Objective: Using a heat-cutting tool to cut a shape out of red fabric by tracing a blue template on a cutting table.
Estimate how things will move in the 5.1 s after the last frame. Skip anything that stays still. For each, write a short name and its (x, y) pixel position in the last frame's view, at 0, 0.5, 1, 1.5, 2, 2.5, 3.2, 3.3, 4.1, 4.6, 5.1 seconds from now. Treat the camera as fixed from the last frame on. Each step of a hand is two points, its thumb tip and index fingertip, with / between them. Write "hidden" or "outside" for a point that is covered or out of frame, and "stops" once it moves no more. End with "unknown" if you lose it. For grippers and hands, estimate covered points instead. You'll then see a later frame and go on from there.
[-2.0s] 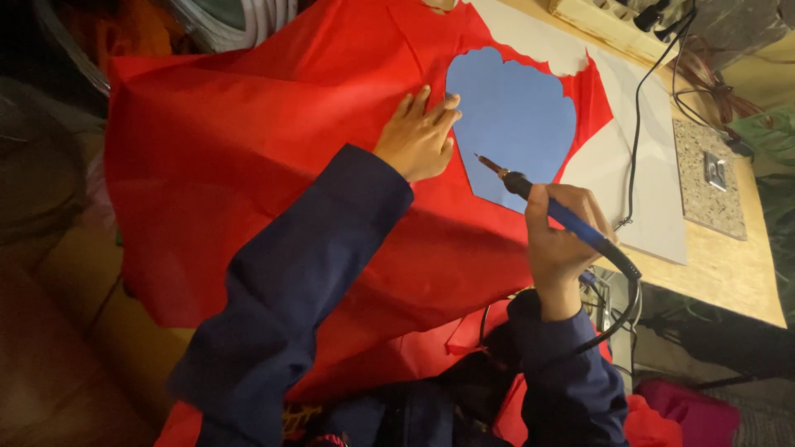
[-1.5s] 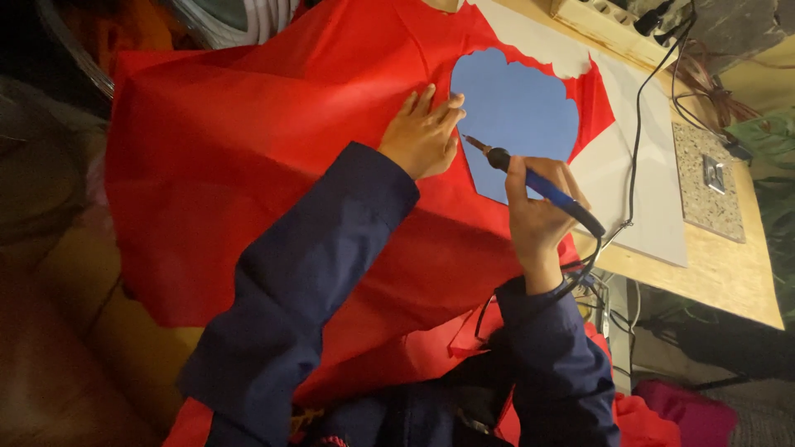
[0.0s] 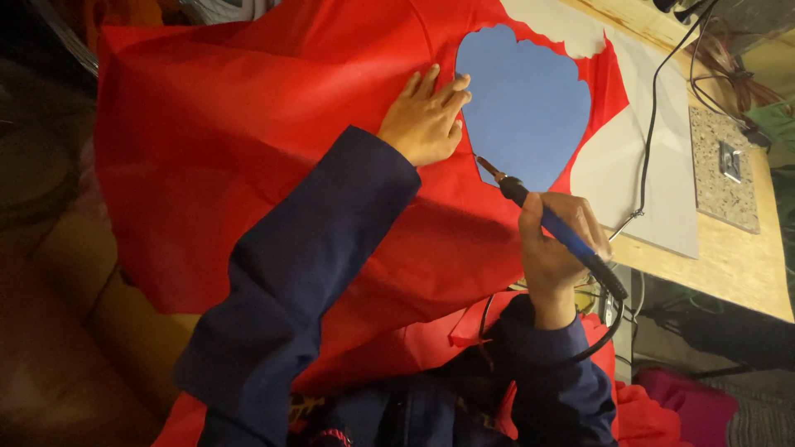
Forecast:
blue and black soldering iron: (550, 222) (552, 235) (556, 239) (552, 242) (552, 232) (556, 234) (562, 240) (564, 243) (558, 229) (573, 239) (652, 242)
left hand: (457, 121)/(466, 96) (486, 140)/(463, 101) (484, 147)/(465, 96) (483, 146)/(465, 97) (484, 143)/(466, 95) (484, 138)/(466, 90) (485, 144)/(467, 91) (485, 143)/(467, 89) (485, 143)/(468, 90) (486, 144)/(481, 109) (494, 160)/(484, 116)
right hand: (539, 192)/(536, 202) (544, 203)/(542, 215) (547, 208)/(546, 220) (549, 213)/(545, 224) (544, 203)/(542, 216) (550, 207)/(545, 219) (558, 211)/(550, 225) (556, 211)/(551, 225) (549, 200)/(545, 215) (563, 210)/(559, 223) (637, 216)/(630, 224)

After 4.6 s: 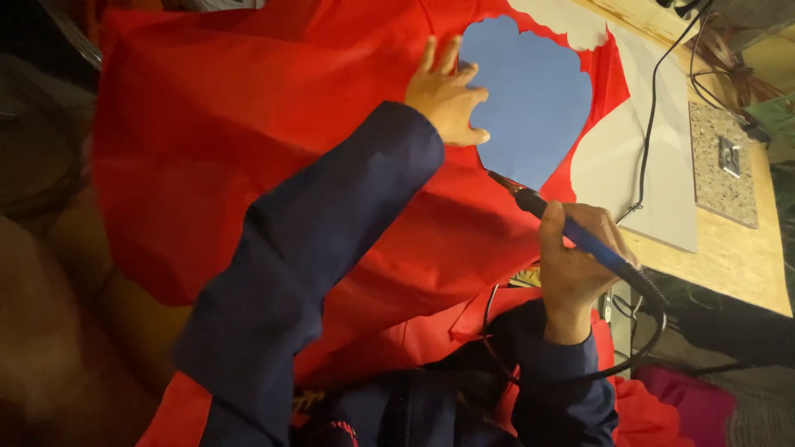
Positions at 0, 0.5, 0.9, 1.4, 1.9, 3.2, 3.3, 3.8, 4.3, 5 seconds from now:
blue and black soldering iron: (571, 231) (650, 235) (617, 220) (610, 217) (613, 218) (618, 218) (620, 219) (630, 223) (640, 228) (650, 233)
left hand: (486, 138)/(480, 104) (493, 155)/(484, 111) (496, 165)/(482, 114) (498, 167)/(482, 117) (498, 169)/(483, 116) (499, 172)/(500, 123) (499, 174)/(499, 123) (499, 176)/(502, 125) (506, 177)/(509, 124) (511, 180)/(512, 118)
right hand: (562, 202)/(558, 216) (635, 209)/(628, 217) (607, 197)/(602, 209) (598, 191)/(597, 202) (601, 191)/(598, 203) (605, 193)/(604, 207) (607, 194)/(605, 208) (615, 198)/(614, 212) (627, 202)/(621, 215) (635, 206)/(632, 220)

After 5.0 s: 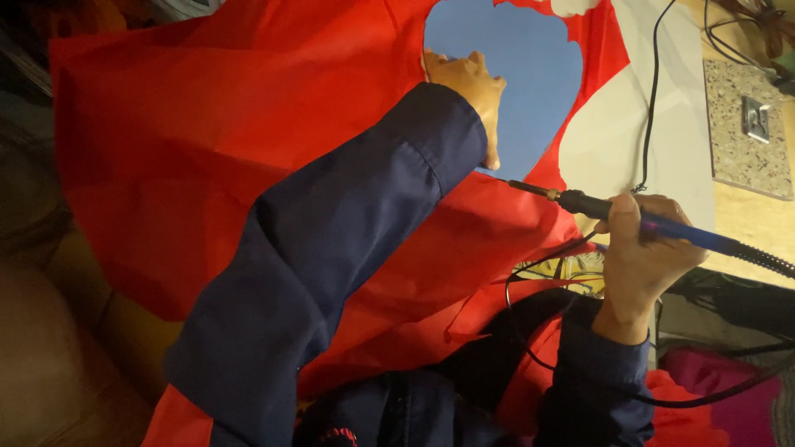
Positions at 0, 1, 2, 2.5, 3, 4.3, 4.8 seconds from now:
blue and black soldering iron: (642, 221) (658, 225) (677, 235) (618, 215) (596, 206) (632, 216) (640, 218)
left hand: (489, 171)/(487, 101) (502, 179)/(499, 83) (502, 180)/(492, 98) (489, 149)/(476, 109) (491, 151)/(478, 107) (493, 170)/(482, 110) (491, 175)/(485, 108)
right hand: (624, 191)/(622, 207) (639, 197)/(637, 212) (661, 209)/(658, 221) (604, 190)/(597, 201) (579, 181)/(573, 197) (612, 189)/(613, 204) (622, 189)/(625, 206)

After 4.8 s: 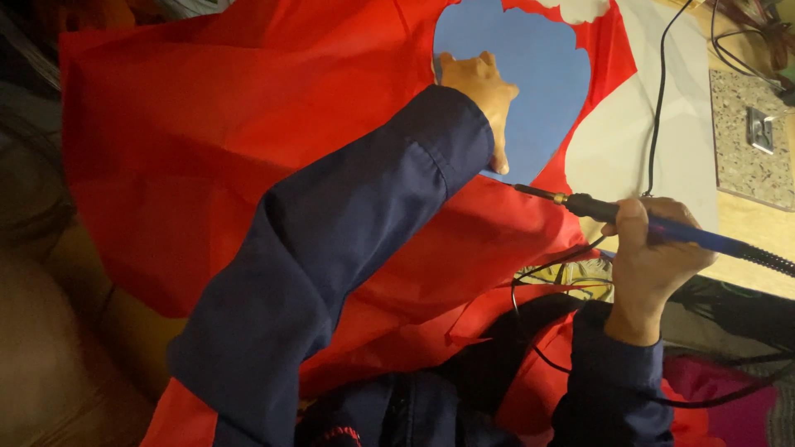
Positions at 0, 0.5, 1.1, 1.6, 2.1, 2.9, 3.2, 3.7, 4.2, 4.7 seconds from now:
blue and black soldering iron: (648, 225) (661, 230) (670, 235) (673, 236) (673, 237) (686, 243) (667, 237) (655, 233) (664, 236) (671, 240)
right hand: (631, 195)/(633, 212) (644, 200)/(645, 221) (650, 203)/(649, 226) (656, 206)/(654, 228) (657, 206)/(655, 226) (672, 213)/(676, 230) (652, 213)/(644, 226) (641, 203)/(636, 221) (647, 205)/(642, 223) (653, 206)/(650, 228)

